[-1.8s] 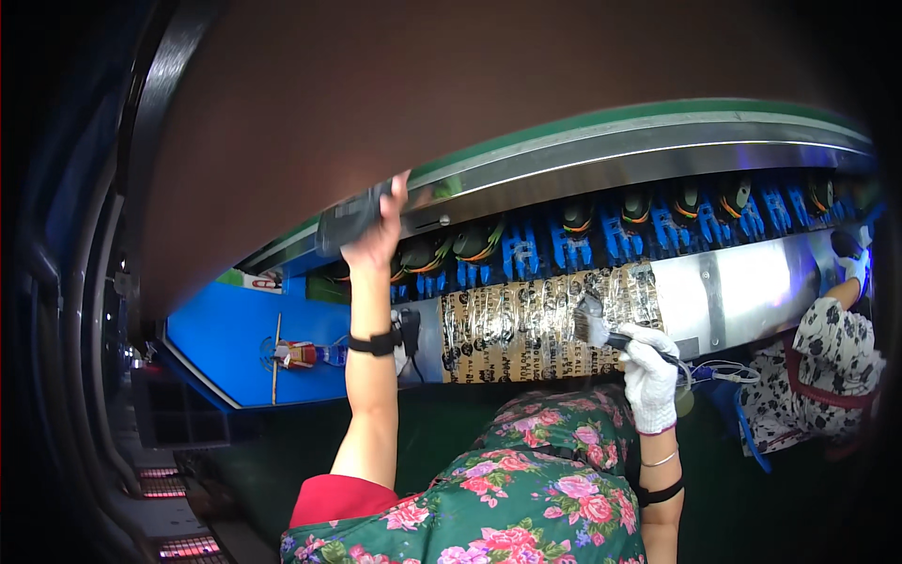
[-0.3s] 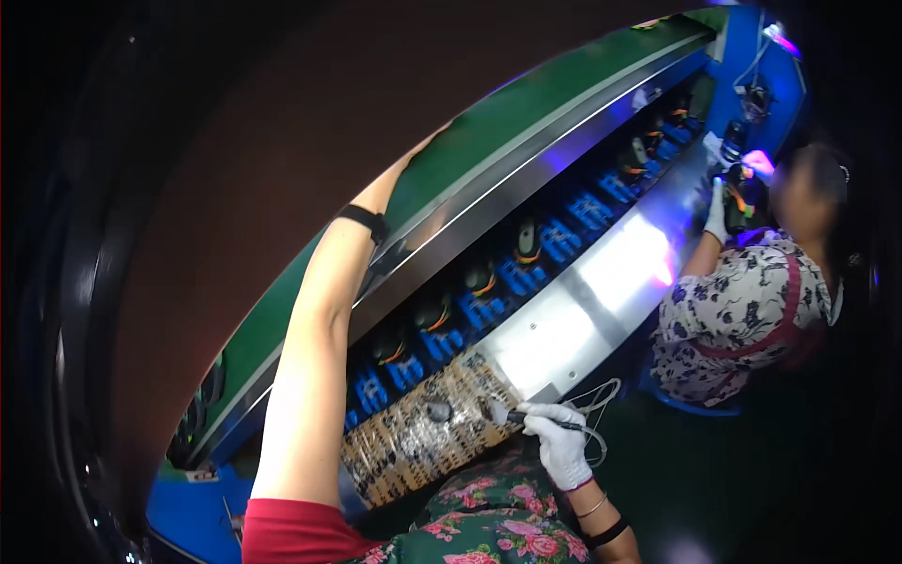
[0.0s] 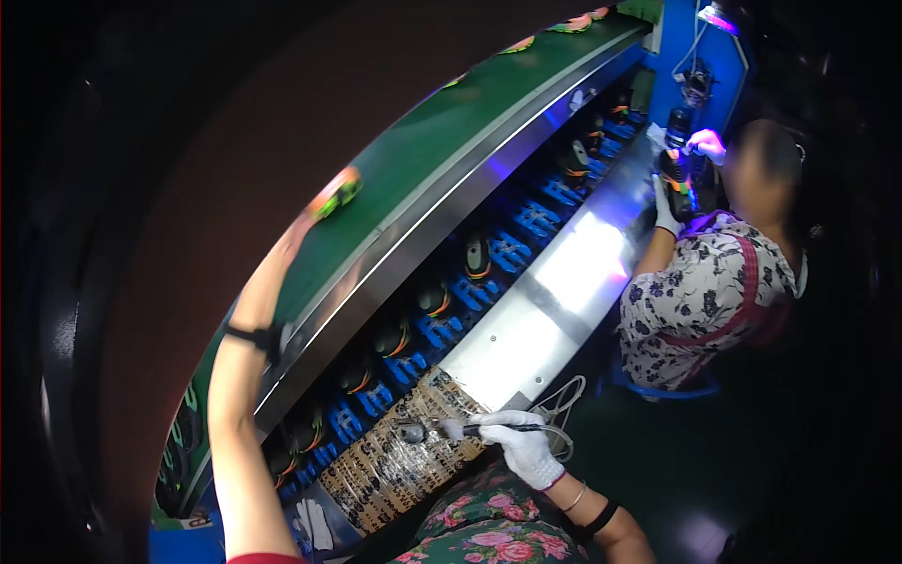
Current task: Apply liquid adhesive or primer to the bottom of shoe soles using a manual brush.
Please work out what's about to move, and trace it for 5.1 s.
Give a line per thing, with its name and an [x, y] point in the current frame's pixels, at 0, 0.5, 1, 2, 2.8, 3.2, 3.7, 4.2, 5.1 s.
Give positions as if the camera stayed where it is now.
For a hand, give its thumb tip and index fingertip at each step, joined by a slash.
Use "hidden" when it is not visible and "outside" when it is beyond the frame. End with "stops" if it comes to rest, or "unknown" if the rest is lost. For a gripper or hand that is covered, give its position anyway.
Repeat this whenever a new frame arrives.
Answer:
glue brush with feed tube: [472, 430] [400, 450] [346, 517] [325, 490] [319, 526] [330, 534] [333, 520] [351, 537] [356, 540]
black sole with orange-green trim: [333, 196] [255, 437] [369, 478] [375, 484] [358, 469] [351, 475] [330, 488] [322, 480] [299, 493]
left hand: [290, 188]/[300, 188] [266, 473]/[235, 447] [359, 499]/[371, 472] [328, 498]/[383, 462] [326, 487]/[372, 454] [320, 487]/[368, 457] [297, 500]/[354, 476] [294, 497]/[350, 471] [273, 513]/[325, 484]
right hand: [481, 434]/[476, 425] [419, 454]/[407, 439] [369, 526]/[358, 514] [367, 524]/[341, 520] [364, 546]/[334, 541] [370, 547]/[346, 546] [371, 546]/[347, 543] [389, 555]/[365, 556] [390, 557]/[369, 555]

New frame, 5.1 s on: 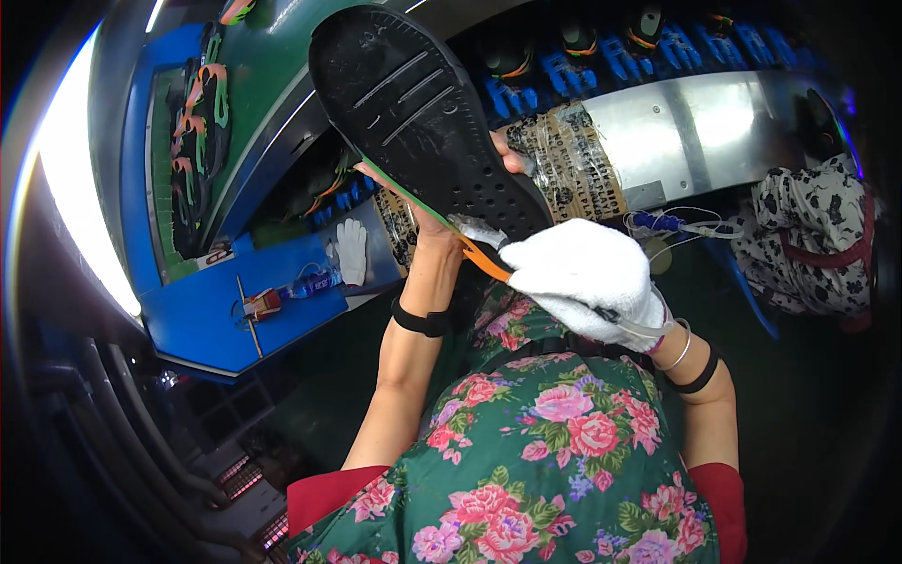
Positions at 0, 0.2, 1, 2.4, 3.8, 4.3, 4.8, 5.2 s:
glue brush with feed tube: [499, 241] [517, 240] [523, 248] [546, 241] [509, 294] [534, 251] [543, 206] [549, 214]
black sole with orange-green trim: [426, 141] [420, 138] [420, 126] [433, 103] [545, 156] [511, 171] [516, 182] [523, 185]
left hand: [352, 174]/[485, 135] [344, 175]/[479, 138] [361, 153]/[484, 132] [344, 138]/[490, 99] [468, 92]/[553, 126] [446, 113]/[533, 134] [521, 202]/[550, 197] [440, 206]/[524, 186]
right hand: [536, 287]/[518, 273] [545, 273]/[534, 259] [550, 283]/[544, 270] [568, 277]/[570, 270] [555, 332]/[535, 325] [566, 268]/[558, 258] [576, 233]/[564, 226] [577, 252]/[570, 242]

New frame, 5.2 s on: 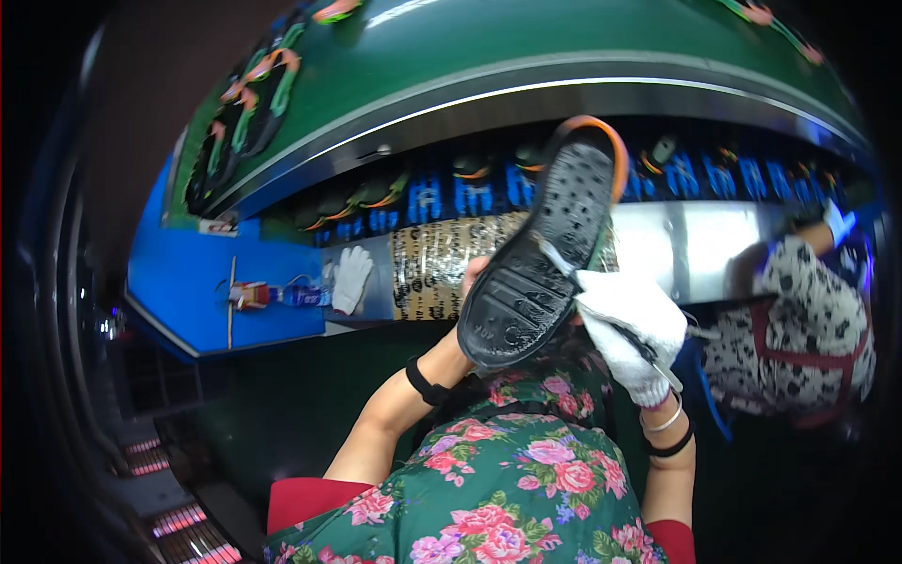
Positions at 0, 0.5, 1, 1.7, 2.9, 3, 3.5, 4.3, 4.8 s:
glue brush with feed tube: [571, 274] [579, 195] [566, 208] [546, 225] [501, 332] [513, 323] [508, 319] [522, 309] [504, 345]
black sole with orange-green trim: [547, 251] [542, 247] [536, 244] [515, 216] [486, 195] [488, 192] [506, 198] [573, 232] [573, 234]
left hand: [470, 249]/[547, 252] [502, 246]/[563, 243] [492, 246]/[563, 246] [472, 216]/[559, 213] [432, 200]/[538, 179] [430, 201]/[538, 178] [434, 198]/[545, 188] [510, 195]/[548, 214] [509, 194]/[546, 215]
right hand: [585, 312]/[583, 300] [584, 278]/[572, 244] [571, 291]/[562, 252] [556, 292]/[546, 271] [530, 361]/[524, 349] [535, 351]/[530, 339] [530, 366]/[518, 352] [540, 370]/[524, 351] [531, 385]/[516, 372]

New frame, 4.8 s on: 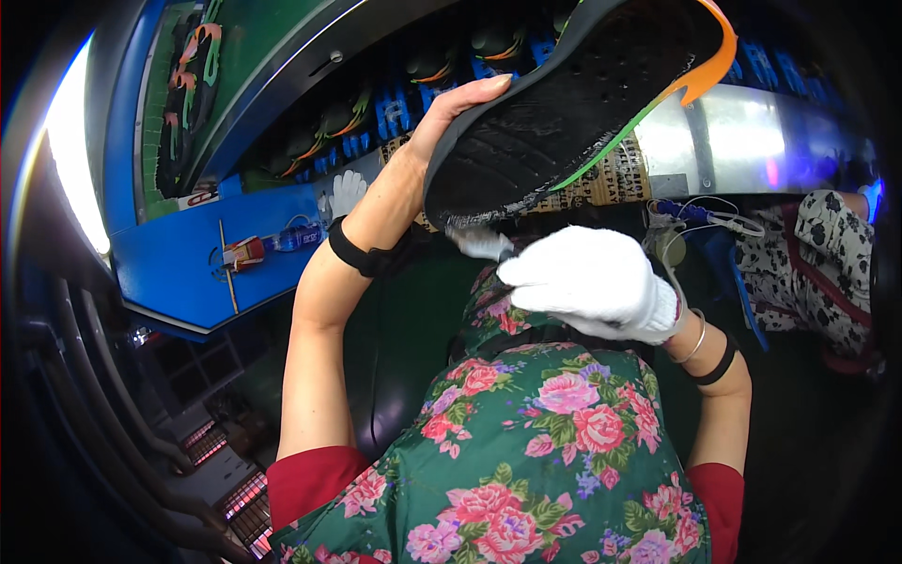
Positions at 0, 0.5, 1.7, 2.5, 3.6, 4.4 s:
glue brush with feed tube: [500, 252] [551, 156] [583, 185] [592, 174] [666, 210] [656, 200]
black sole with orange-green trim: [571, 107] [536, 94] hidden hidden hidden hidden
left hand: [480, 70]/[533, 88] [453, 72]/[531, 75] [222, 112]/[257, 67] [217, 64]/[158, 94] unknown
right hand: [541, 299]/[518, 285] [588, 191]/[579, 175] [605, 193]/[604, 171] [613, 188]/[612, 169] [670, 224]/[672, 212] [661, 219]/[665, 198]

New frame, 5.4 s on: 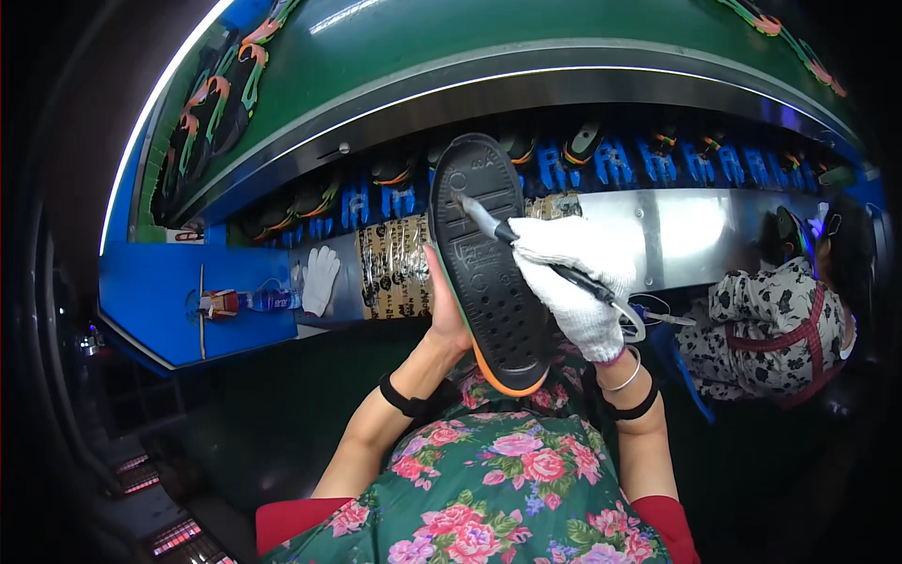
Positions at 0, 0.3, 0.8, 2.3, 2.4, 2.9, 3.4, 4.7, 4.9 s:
glue brush with feed tube: [505, 233] [512, 168] [470, 206] [473, 265] [492, 238] [474, 282] [489, 285] [501, 294] [498, 296]
black sole with orange-green trim: [489, 265] [506, 258] [495, 248] [454, 224] [456, 225] [450, 210] [444, 209] [440, 188] [444, 179]
left hand: [415, 248]/[500, 232] [436, 249]/[517, 228] [423, 252]/[502, 226] [392, 224]/[502, 225] [386, 224]/[499, 223] [380, 216]/[498, 222] [373, 205]/[485, 201] [357, 197]/[487, 186] [354, 190]/[487, 184]
right hand: [523, 260]/[520, 234] [523, 255]/[504, 215] [500, 289]/[490, 247] [509, 303]/[490, 281] [512, 292]/[496, 266] [496, 331]/[481, 310] [511, 335]/[501, 312] [519, 340]/[515, 320] [520, 340]/[516, 321]

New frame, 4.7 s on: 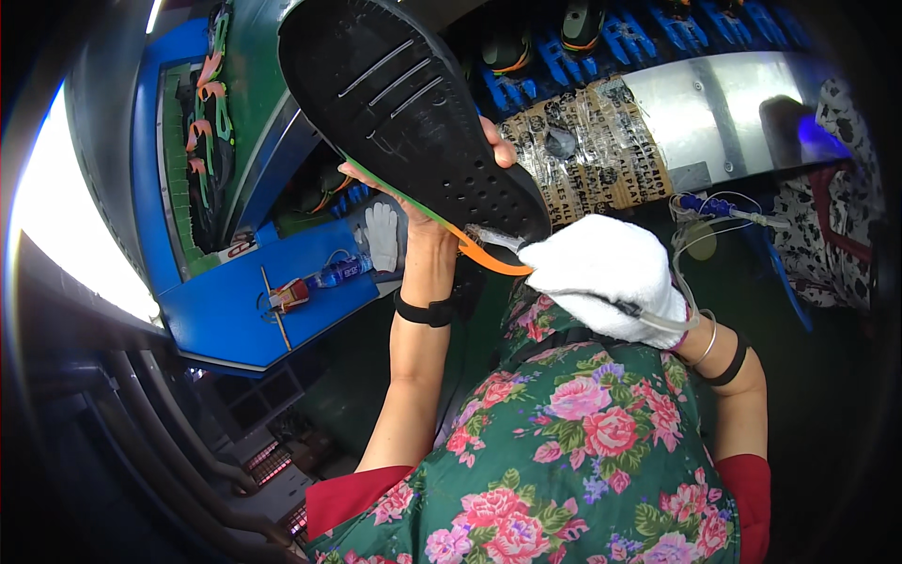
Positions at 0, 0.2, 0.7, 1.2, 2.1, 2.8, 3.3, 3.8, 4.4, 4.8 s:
glue brush with feed tube: [514, 245] [511, 249] [513, 249] [541, 217] [529, 259] [520, 275] [555, 172] [557, 188] [506, 75] [502, 94]
black sole with orange-green trim: [411, 138] [405, 131] [412, 118] [426, 107] [480, 124] [537, 141] [539, 168] [529, 172] [544, 161] [540, 160]
left hand: [331, 184]/[463, 115] [320, 184]/[456, 116] [326, 170]/[464, 100] [334, 156]/[466, 87] [354, 118]/[515, 77] [463, 80]/[553, 97] [502, 150]/[550, 143] [447, 177]/[526, 151] [486, 174]/[564, 141] [487, 173]/[566, 146]
right hand: [551, 296]/[535, 278] [552, 294]/[536, 280] [551, 301]/[526, 290] [571, 265]/[560, 250] [559, 304]/[543, 295] [560, 311]/[541, 310] [586, 191]/[577, 177] [592, 217]/[585, 204] [572, 180]/[524, 157] [565, 200]/[505, 154]

